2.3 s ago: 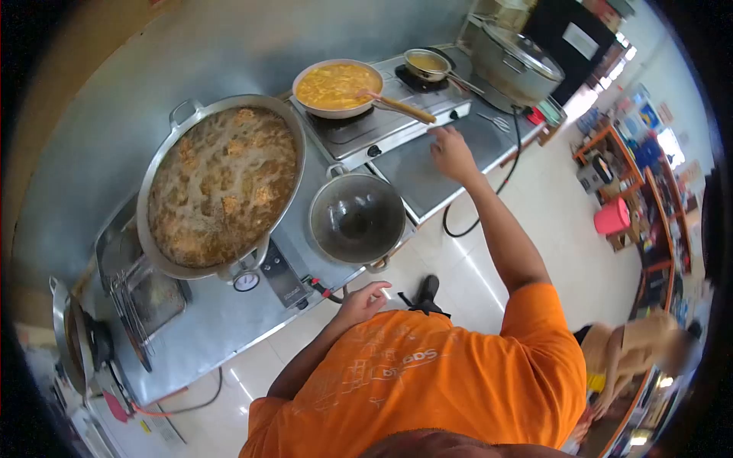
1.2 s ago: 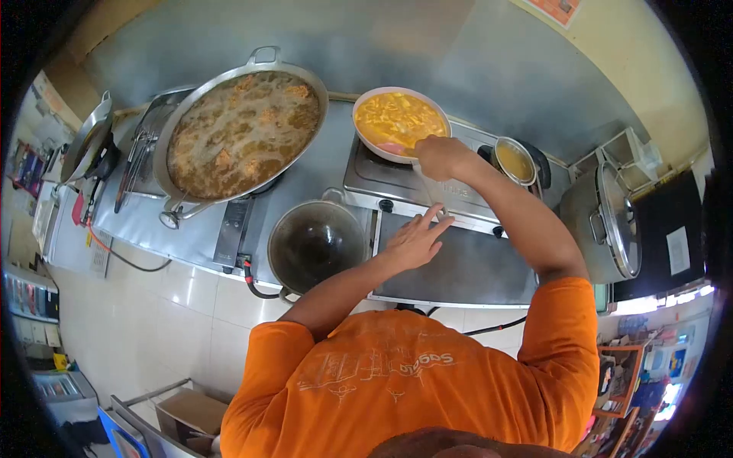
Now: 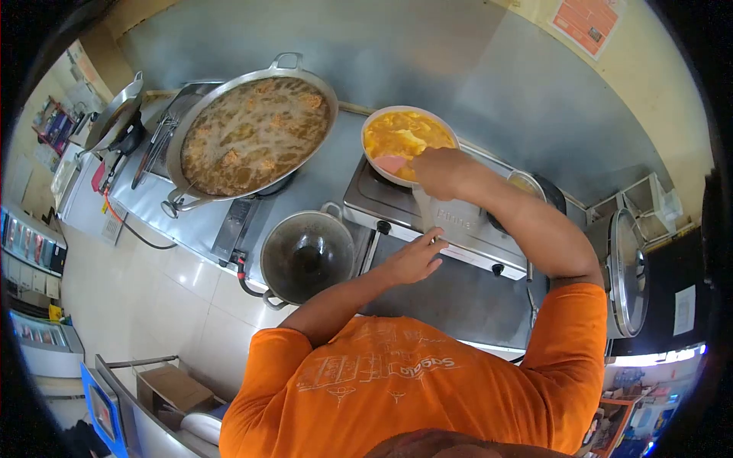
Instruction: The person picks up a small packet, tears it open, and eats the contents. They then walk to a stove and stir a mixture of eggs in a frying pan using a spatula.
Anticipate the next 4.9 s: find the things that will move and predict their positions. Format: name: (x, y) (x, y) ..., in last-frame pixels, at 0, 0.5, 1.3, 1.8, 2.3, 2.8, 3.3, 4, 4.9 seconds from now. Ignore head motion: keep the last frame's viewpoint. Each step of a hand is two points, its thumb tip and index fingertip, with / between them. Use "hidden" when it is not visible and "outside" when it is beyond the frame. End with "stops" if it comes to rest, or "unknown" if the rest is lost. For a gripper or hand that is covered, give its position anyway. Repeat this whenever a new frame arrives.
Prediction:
pink spatula with wooden handle: (411, 167) (419, 155) (392, 139) (416, 130) (444, 177) (433, 155) (457, 146) (436, 134) (457, 146)
right hand: (434, 183)/(432, 181) (426, 162)/(421, 158) (404, 151)/(404, 155) (428, 138)/(426, 137) (472, 190)/(459, 184) (449, 165)/(445, 163) (486, 153)/(483, 153) (452, 145)/(451, 143) (471, 160)/(468, 157)

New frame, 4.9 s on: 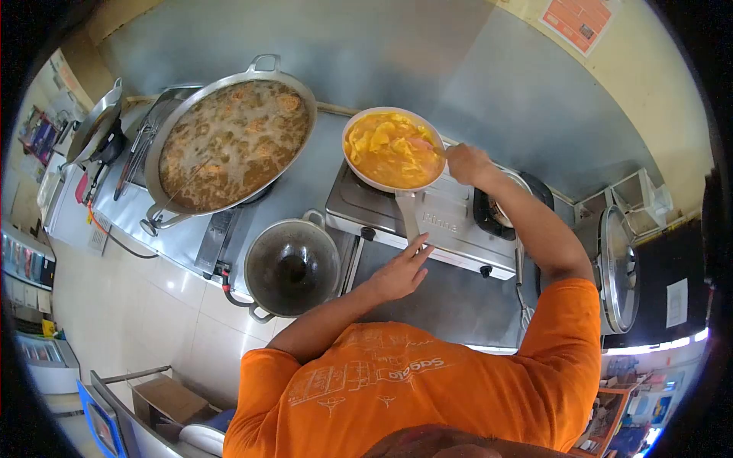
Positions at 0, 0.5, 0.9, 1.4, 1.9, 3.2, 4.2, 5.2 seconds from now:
pink spatula with wooden handle: (442, 150) (439, 132) (429, 131) (409, 120) (397, 135) (451, 152) (428, 174) (408, 162)
left hand: (425, 272)/(431, 249) (426, 253)/(414, 228) (426, 248)/(415, 232) (424, 249)/(411, 235) (423, 248)/(411, 234) (424, 252)/(415, 241) stops
right hand: (456, 164)/(454, 160) (446, 144)/(446, 143) (438, 146)/(438, 143) (431, 128)/(424, 125) (429, 137)/(410, 133) (468, 163)/(466, 161) (448, 187)/(439, 177) (436, 176)/(430, 173)

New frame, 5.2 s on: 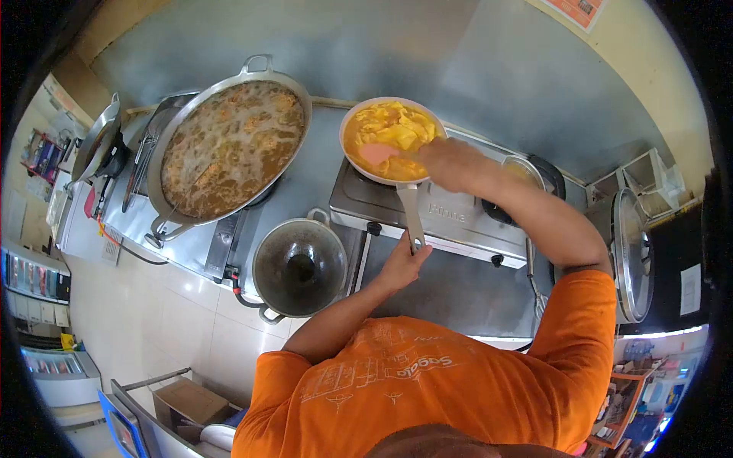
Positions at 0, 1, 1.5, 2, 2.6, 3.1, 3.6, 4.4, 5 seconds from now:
pink spatula with wooden handle: (405, 156) (410, 121) (431, 176) (411, 137) (430, 139) (425, 154) (428, 129) (441, 128) (408, 114)
right hand: (435, 168)/(429, 166) (424, 131)/(426, 130) (465, 184)/(451, 177) (425, 144)/(427, 142) (471, 140)/(462, 138) (447, 162)/(443, 158) (457, 131)/(449, 124) (455, 141)/(453, 137) (433, 123)/(425, 113)

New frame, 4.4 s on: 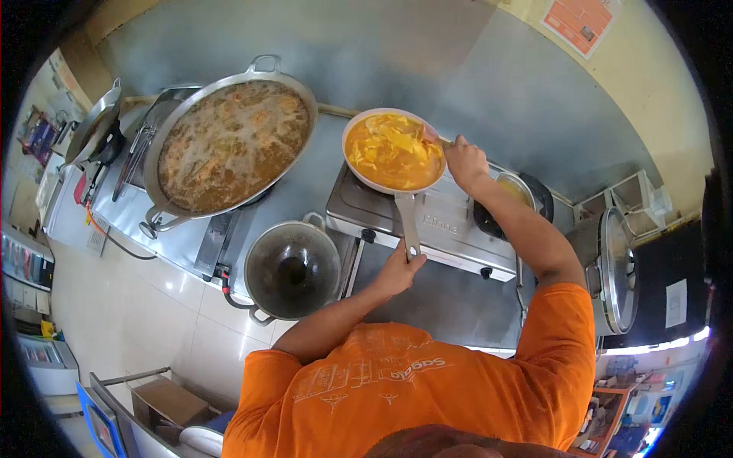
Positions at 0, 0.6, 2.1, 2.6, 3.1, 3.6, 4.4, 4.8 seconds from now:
pink spatula with wooden handle: (442, 142) (411, 126) (380, 157) (395, 139) (431, 169) (413, 165) (426, 127) (429, 155)
left hand: (425, 257)/(417, 243) (423, 255)/(412, 241) (422, 258)/(413, 243) (420, 258)/(411, 243) (418, 268)/(407, 235) stops
right hand: (454, 155)/(452, 151) (434, 136)/(427, 126) (389, 162)/(389, 173) (396, 134)/(393, 141) (460, 181)/(450, 173) (425, 181)/(422, 175) (434, 143)/(431, 137) (446, 170)/(440, 165)

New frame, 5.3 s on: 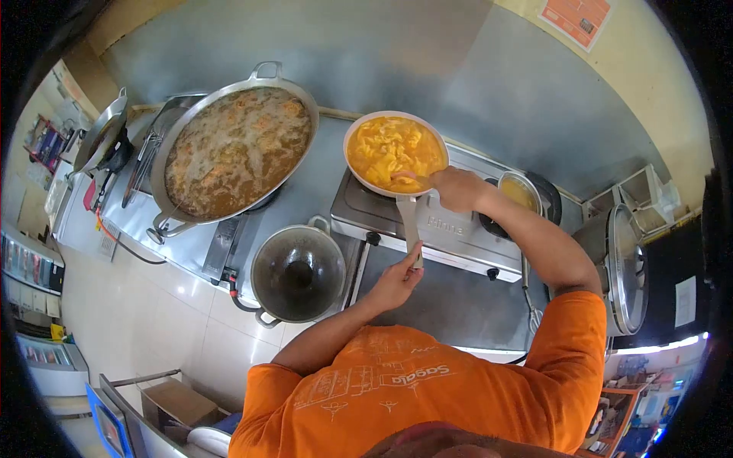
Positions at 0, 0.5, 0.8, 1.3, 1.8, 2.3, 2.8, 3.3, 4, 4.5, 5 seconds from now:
pink spatula with wooden handle: (423, 179) (412, 146) (425, 149) (382, 165) (398, 140) (433, 157) (409, 173) (418, 144) (425, 169) (422, 144) (425, 186)
right hand: (449, 193)/(433, 184) (425, 160)/(417, 153) (445, 158)/(440, 153) (399, 178)/(396, 181) (398, 141)/(393, 146) (453, 169)/(448, 160) (429, 187)/(427, 182) (435, 149)/(432, 146) (449, 176)/(446, 173) (442, 149)/(438, 146) (450, 189)/(447, 189)

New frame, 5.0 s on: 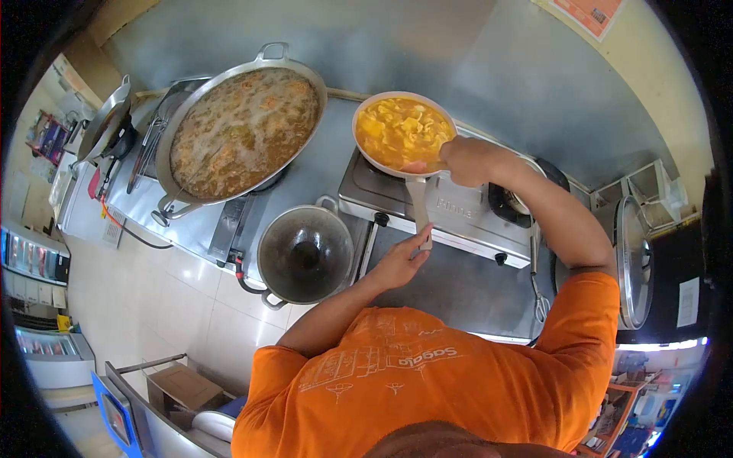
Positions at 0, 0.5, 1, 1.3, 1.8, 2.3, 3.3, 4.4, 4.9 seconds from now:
pink spatula with wooden handle: (435, 166) (424, 130) (422, 145) (391, 153) (403, 121) (424, 171) (448, 140) (463, 155) (456, 131)
right hand: (461, 170)/(458, 170) (435, 140)/(432, 137) (453, 158)/(450, 156) (410, 173)/(410, 173) (412, 136)/(416, 142) (456, 183)/(446, 178) (483, 142)/(471, 140) (489, 161)/(484, 158) (477, 139)/(472, 133)

